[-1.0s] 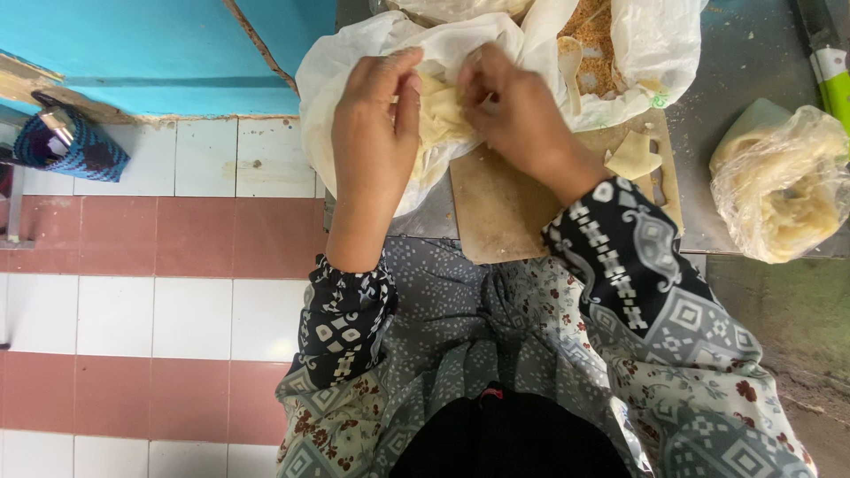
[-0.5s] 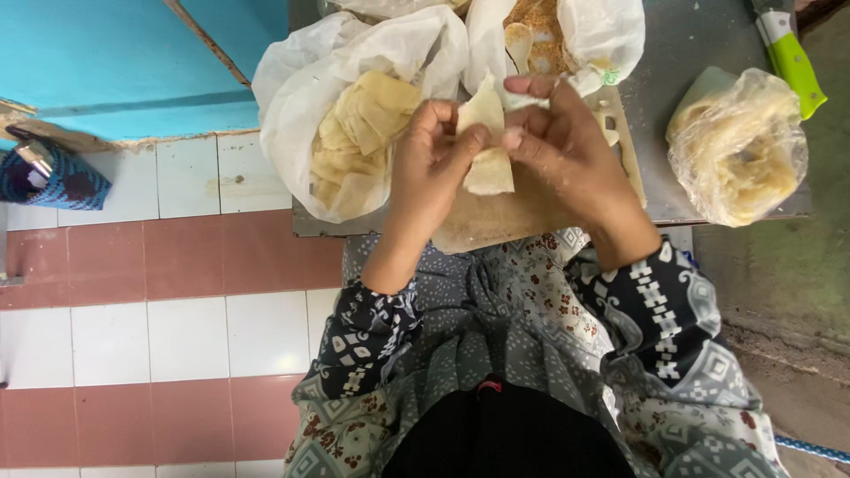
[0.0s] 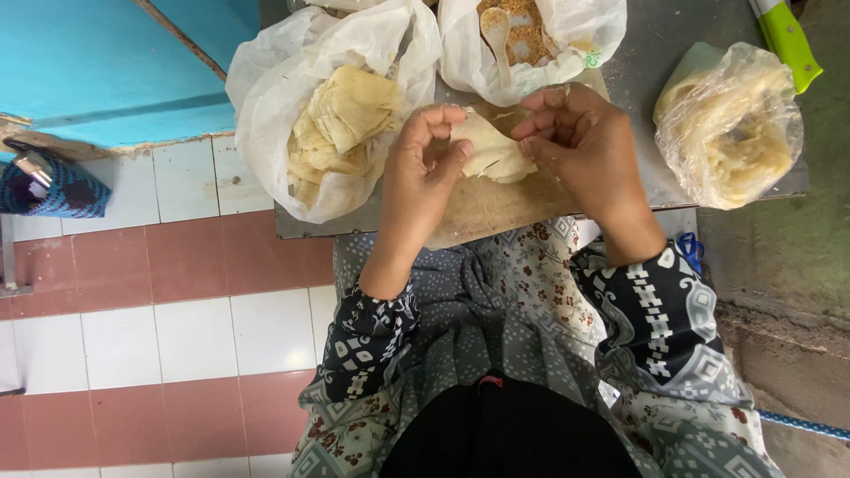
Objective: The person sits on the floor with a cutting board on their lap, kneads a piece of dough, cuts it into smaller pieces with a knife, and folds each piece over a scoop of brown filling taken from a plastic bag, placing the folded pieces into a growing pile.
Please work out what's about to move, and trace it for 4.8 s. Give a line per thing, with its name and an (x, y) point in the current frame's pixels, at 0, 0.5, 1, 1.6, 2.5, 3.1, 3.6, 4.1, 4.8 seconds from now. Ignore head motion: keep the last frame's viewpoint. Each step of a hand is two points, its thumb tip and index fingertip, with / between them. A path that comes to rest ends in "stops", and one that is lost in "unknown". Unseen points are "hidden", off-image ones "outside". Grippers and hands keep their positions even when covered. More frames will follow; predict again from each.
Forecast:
square dough wrapper sheet: (489, 147) (411, 210) (502, 220) (486, 196) (499, 193) stops
torn scrap of dough wrapper: hidden hidden hidden hidden hidden (394, 51) (500, 170) (453, 196) (364, 218)
left hand: (468, 144)/(460, 113) (402, 197)/(368, 147) (476, 203)/(455, 174) (423, 204)/(411, 198) (344, 107)/(320, 77) (350, 115)/(332, 74) (490, 190)/(493, 152) (429, 229)/(435, 214) (371, 218)/(366, 212)
right hand: (530, 144)/(532, 104) (397, 107)/(402, 48) (527, 214)/(535, 149) (498, 171)/(495, 152) (404, 158)/(382, 144) (411, 43)/(406, 52) (506, 183)/(506, 170) (470, 180)/(473, 176) (355, 133)/(319, 79)

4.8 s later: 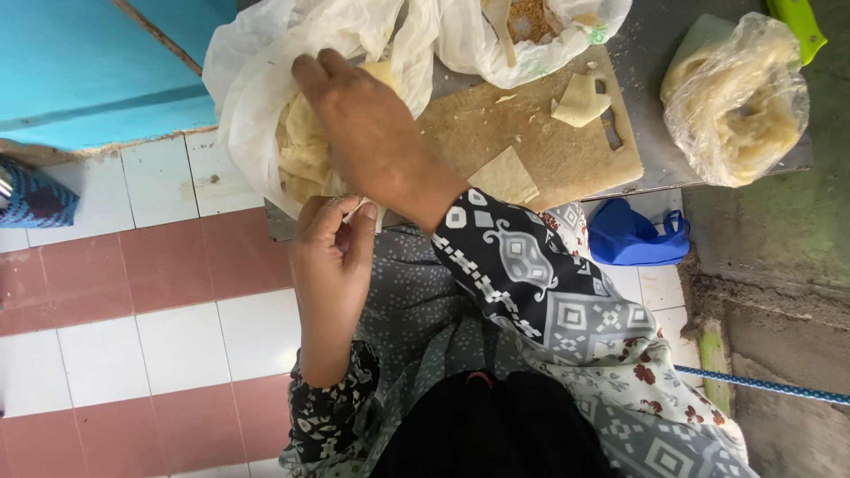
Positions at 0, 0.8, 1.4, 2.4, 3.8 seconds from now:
torn scrap of dough wrapper: (364, 210) (502, 192) (499, 199) stops
left hand: (370, 210)/(364, 204) (476, 210)/(480, 196) (440, 219)/(463, 198) (472, 214)/(447, 197) (480, 198)/(475, 168)
right hand: (348, 121)/(306, 62) (525, 219)/(514, 195) (789, 185)/(754, 154) (750, 132)/(726, 124) (506, 46)/outside

